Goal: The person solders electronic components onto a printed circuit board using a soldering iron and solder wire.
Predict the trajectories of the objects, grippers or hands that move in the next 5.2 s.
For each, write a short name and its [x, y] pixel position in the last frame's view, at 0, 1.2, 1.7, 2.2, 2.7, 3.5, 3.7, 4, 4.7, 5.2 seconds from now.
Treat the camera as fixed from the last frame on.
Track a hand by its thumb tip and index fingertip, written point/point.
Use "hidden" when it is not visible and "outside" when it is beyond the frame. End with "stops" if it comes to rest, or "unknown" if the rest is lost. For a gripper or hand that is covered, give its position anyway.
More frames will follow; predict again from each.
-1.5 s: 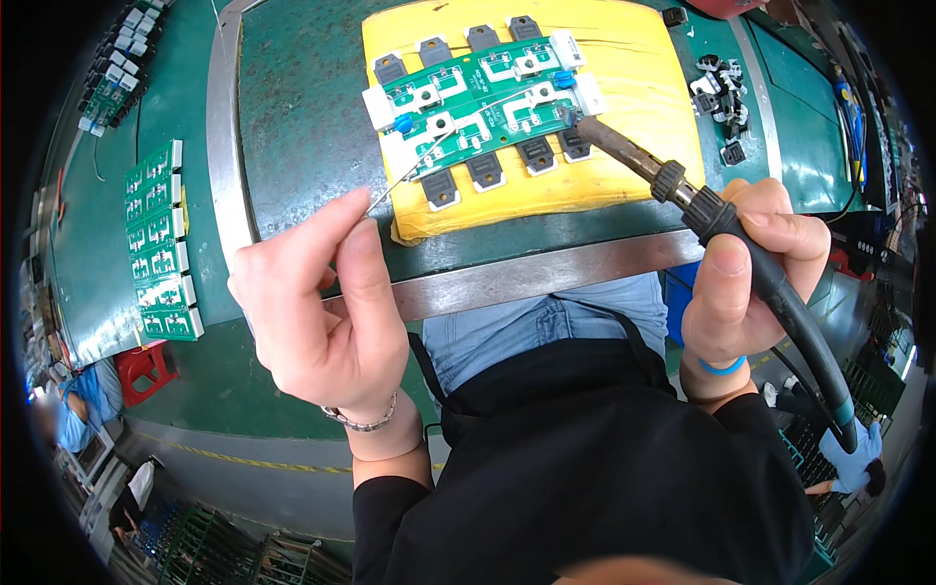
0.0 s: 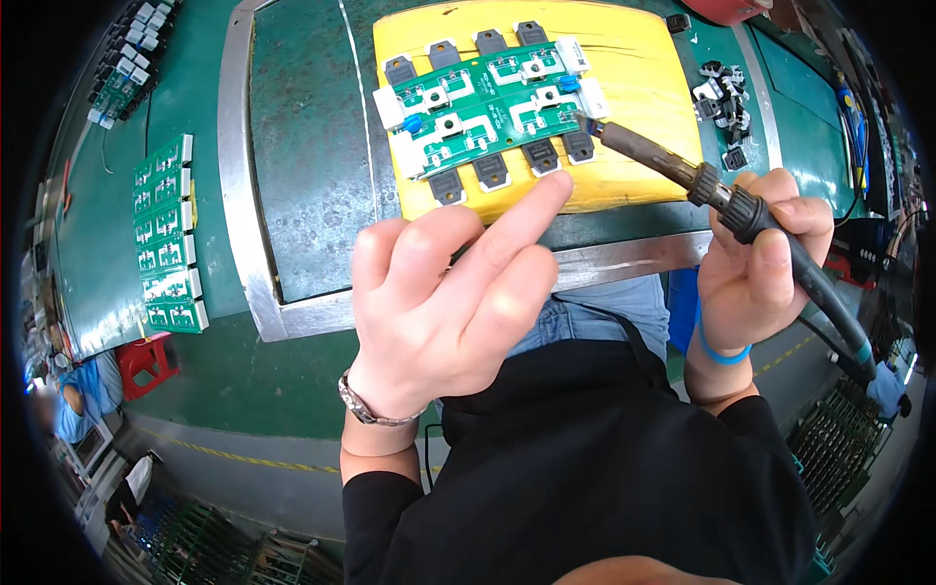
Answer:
soldering iron: [743, 214] [719, 204] [727, 206] [727, 207] [717, 205] [698, 198] [698, 198] [707, 201] [692, 198] [711, 199]
solder wire: [374, 205] [364, 206] [361, 210] [363, 215] [357, 248] [387, 203] [365, 207] [366, 206] [380, 200] [347, 201]
left hand: [511, 253]/[521, 264] [506, 249]/[517, 245] [500, 258]/[501, 243] [504, 252]/[504, 241] [380, 238]/[371, 232] [359, 212]/[359, 196] [344, 216]/[337, 202] [335, 217]/[329, 200] [360, 209]/[355, 198] [336, 215]/[323, 199]
right hand: [764, 243]/[774, 201] [742, 235]/[754, 192] [741, 240]/[763, 199] [743, 240]/[765, 203] [741, 234]/[751, 191] [709, 217]/[735, 190] [709, 218]/[735, 191] [728, 230]/[743, 190] [701, 225]/[730, 194] [733, 226]/[744, 187]

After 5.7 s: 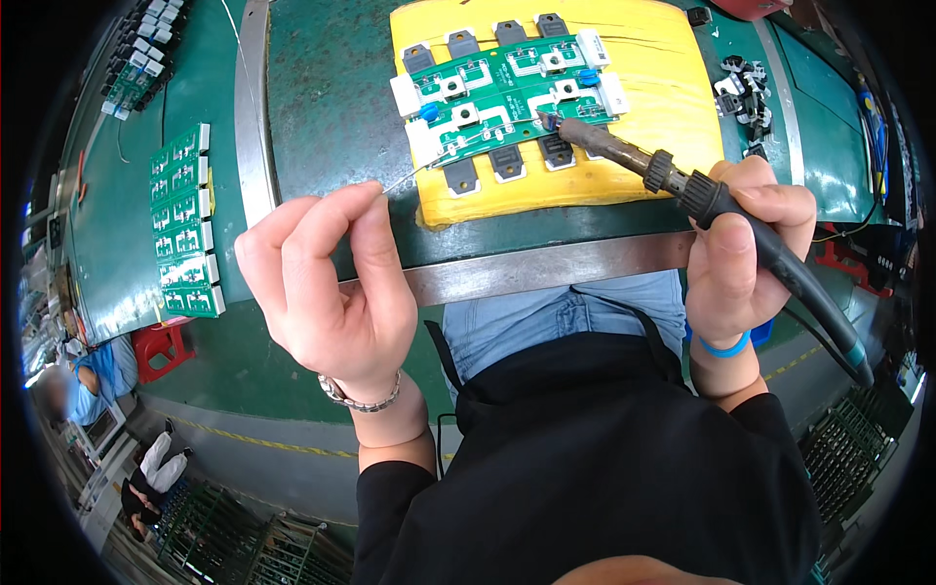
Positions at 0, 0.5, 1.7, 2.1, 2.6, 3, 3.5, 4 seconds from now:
soldering iron: [705, 199] [705, 199] [682, 201] [697, 199] [692, 205] [698, 201] [693, 204] [677, 204]
solder wire: [376, 188] [389, 187] [396, 192] [328, 175] [312, 166] [448, 229] [448, 226] [400, 189]
right hand: [709, 225]/[748, 197] [710, 226]/[747, 197] [686, 231]/[736, 198] [702, 232]/[742, 198] [708, 239]/[738, 198] [708, 235]/[742, 198] [702, 234]/[739, 198] [683, 232]/[730, 198]

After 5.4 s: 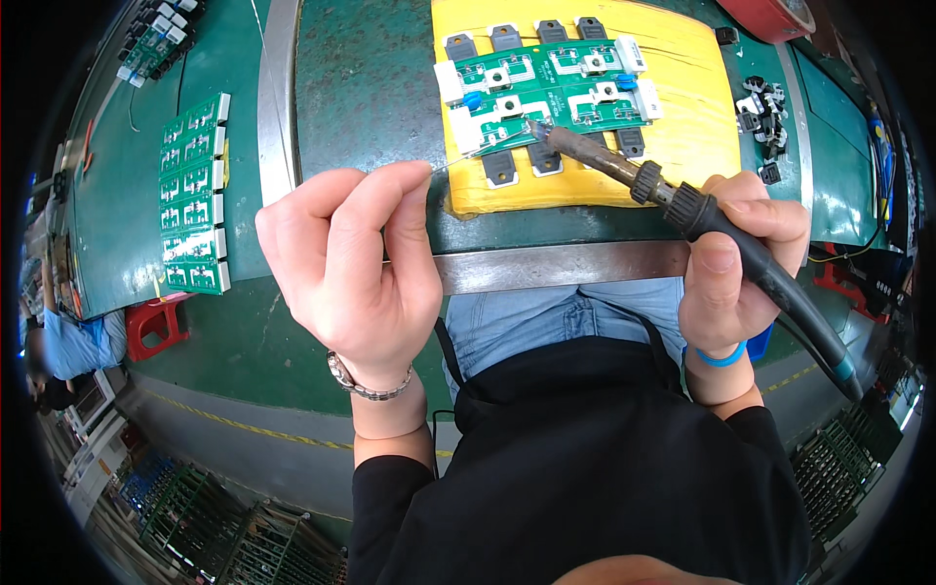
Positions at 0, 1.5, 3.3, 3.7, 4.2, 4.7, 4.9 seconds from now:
soldering iron: [690, 211] [668, 212] [653, 211] [656, 219] [644, 220] [645, 215] [674, 224]
solder wire: [437, 170] [405, 189] [429, 192] [429, 209] [438, 210] [441, 200] [427, 223]
left hand: [412, 177]/[411, 168] [370, 194]/[372, 184] [397, 201]/[394, 199] [403, 213]/[397, 214] [400, 215]/[414, 214] [405, 208]/[420, 202] [399, 223]/[402, 227]
right hand: [689, 243]/[740, 209] [671, 239]/[724, 200] [661, 246]/[722, 204] [658, 261]/[723, 213] [630, 268]/[706, 213] [628, 263]/[704, 206] [652, 275]/[718, 216]

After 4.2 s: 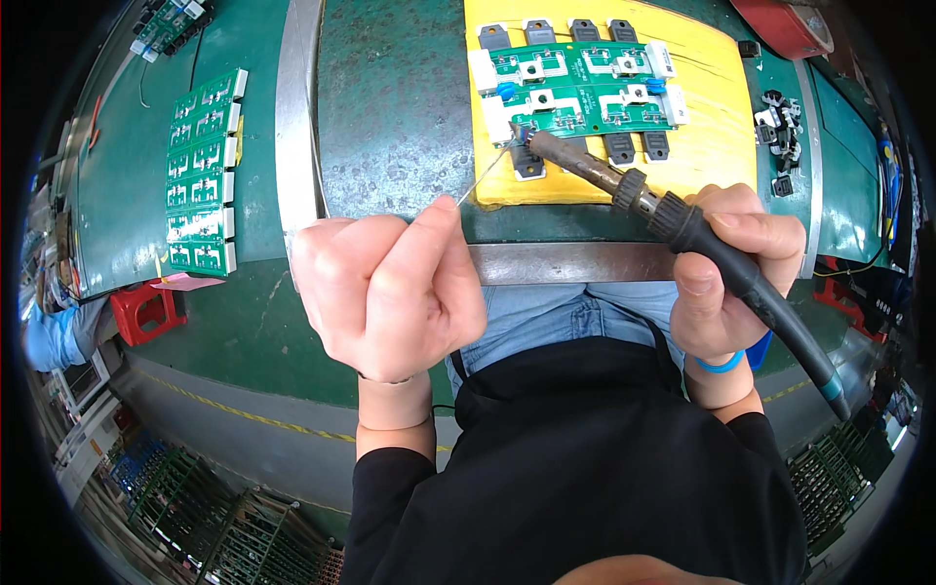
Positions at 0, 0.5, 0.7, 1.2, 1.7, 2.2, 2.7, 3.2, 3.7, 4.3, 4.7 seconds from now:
soldering iron: [677, 222] [676, 218] [702, 226] [827, 256] hidden [867, 128] stops
solder wire: [462, 200] [466, 190] [453, 212] [441, 197] [424, 174] [357, 195] stops
green circuit board with eight transistors: [578, 89] [578, 89] [578, 89] [578, 89] [578, 89] [578, 89] [587, 88] [630, 90] [703, 186] [694, 152] [684, 122]
left hand: [421, 204]/[440, 202] [427, 197]/[448, 190] [421, 212]/[429, 215] [418, 203]/[423, 202] [397, 190]/[402, 187] [360, 172]/[330, 121] [487, 133]/[484, 33] [488, 147]/[481, 31] [554, 213]/[591, 127] [555, 203]/[532, 87] [558, 188]/[517, 74]
right hand: [648, 270]/[725, 220] [648, 264]/[724, 214] [670, 277]/[736, 224] [816, 285]/[840, 257] [896, 164]/[883, 133] [869, 146]/[847, 109] [782, 182]/[774, 158] [781, 188]/[776, 164] [819, 190]/[814, 158] [820, 183]/[808, 143] [750, 215]/[752, 169]

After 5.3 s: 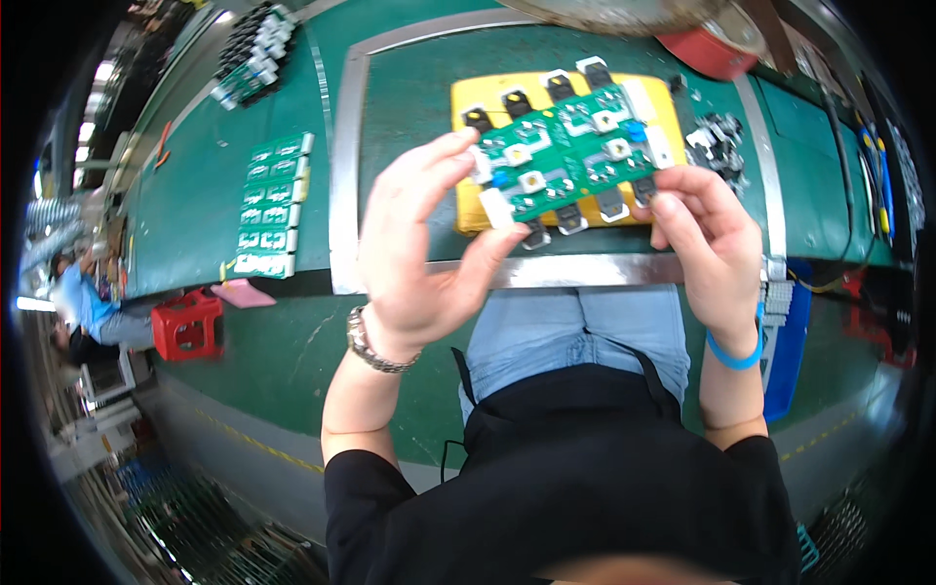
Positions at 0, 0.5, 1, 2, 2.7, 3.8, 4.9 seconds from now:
green circuit board with eight transistors: [567, 151] [221, 58] [245, 84] stops
small green circuit board: [276, 159] [276, 159] [276, 159] [276, 159] hidden [457, 88] [434, 103]
small green circuit board: [271, 205] [271, 205] [271, 205] [277, 201] [406, 241] [431, 202] [344, 183]
small green circuit board: [265, 252] [265, 252] [265, 252] [274, 253] [351, 262] [362, 276] [289, 223]
left hand: [511, 225]/[472, 152] [210, 97]/[190, 99] [233, 119]/[217, 106] [300, 201]/[249, 159] [352, 249]/[346, 197] [395, 249]/[373, 225] [309, 216]/[298, 186]
right hand: [659, 202]/[651, 177] [666, 231]/[664, 218] [674, 235]/[671, 223] [674, 225]/[668, 215] [436, 253]/[458, 204] [483, 155]/[493, 112] [439, 96]/[452, 44]

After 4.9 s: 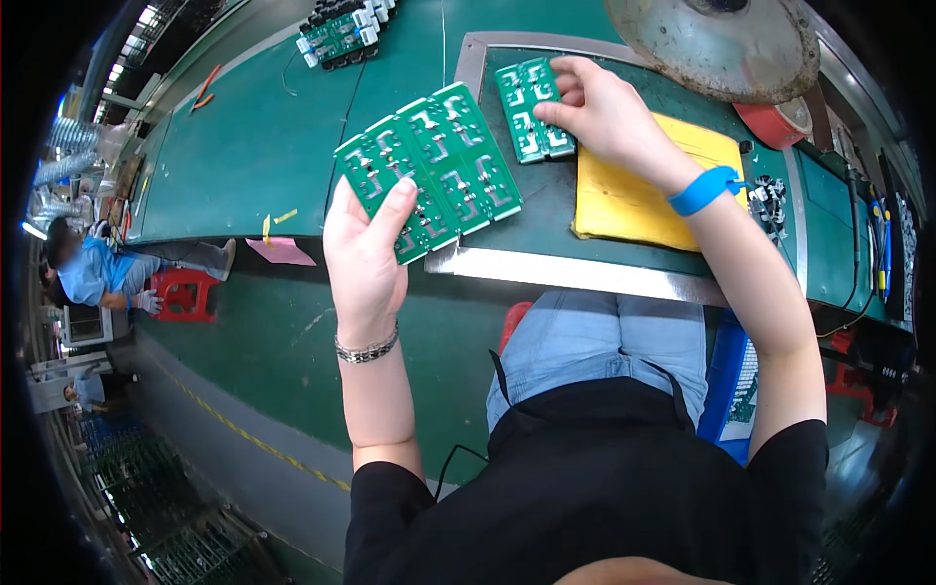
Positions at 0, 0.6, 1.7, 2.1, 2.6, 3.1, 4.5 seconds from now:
yellow pad: [658, 187] [658, 187] [658, 187] [658, 187] [658, 187] [653, 182] [318, 140]
small green circuit board: [534, 110] hidden [562, 108] [562, 108] [531, 107] [507, 93] [529, 116]
small green circuit board: [461, 158] [519, 112] [473, 152] [469, 166] [464, 186] stops
small green circuit board: [392, 183] [434, 138] [388, 131] stops
black transistor: hidden hidden hidden hidden [755, 191] hidden [757, 156]
left hand: [406, 183]/[394, 151] [488, 147]/[435, 108] [477, 184]/[465, 96] [532, 175]/[516, 76] [519, 151]/[491, 62] [616, 195]/[592, 95] [525, 164]/[526, 61]
right hand: [541, 104]/[557, 61] [507, 149]/[542, 129] [530, 139]/[533, 100] [766, 214]/[760, 178] [772, 199]/[766, 181] [723, 265]/[734, 208] [749, 164]/[750, 138]

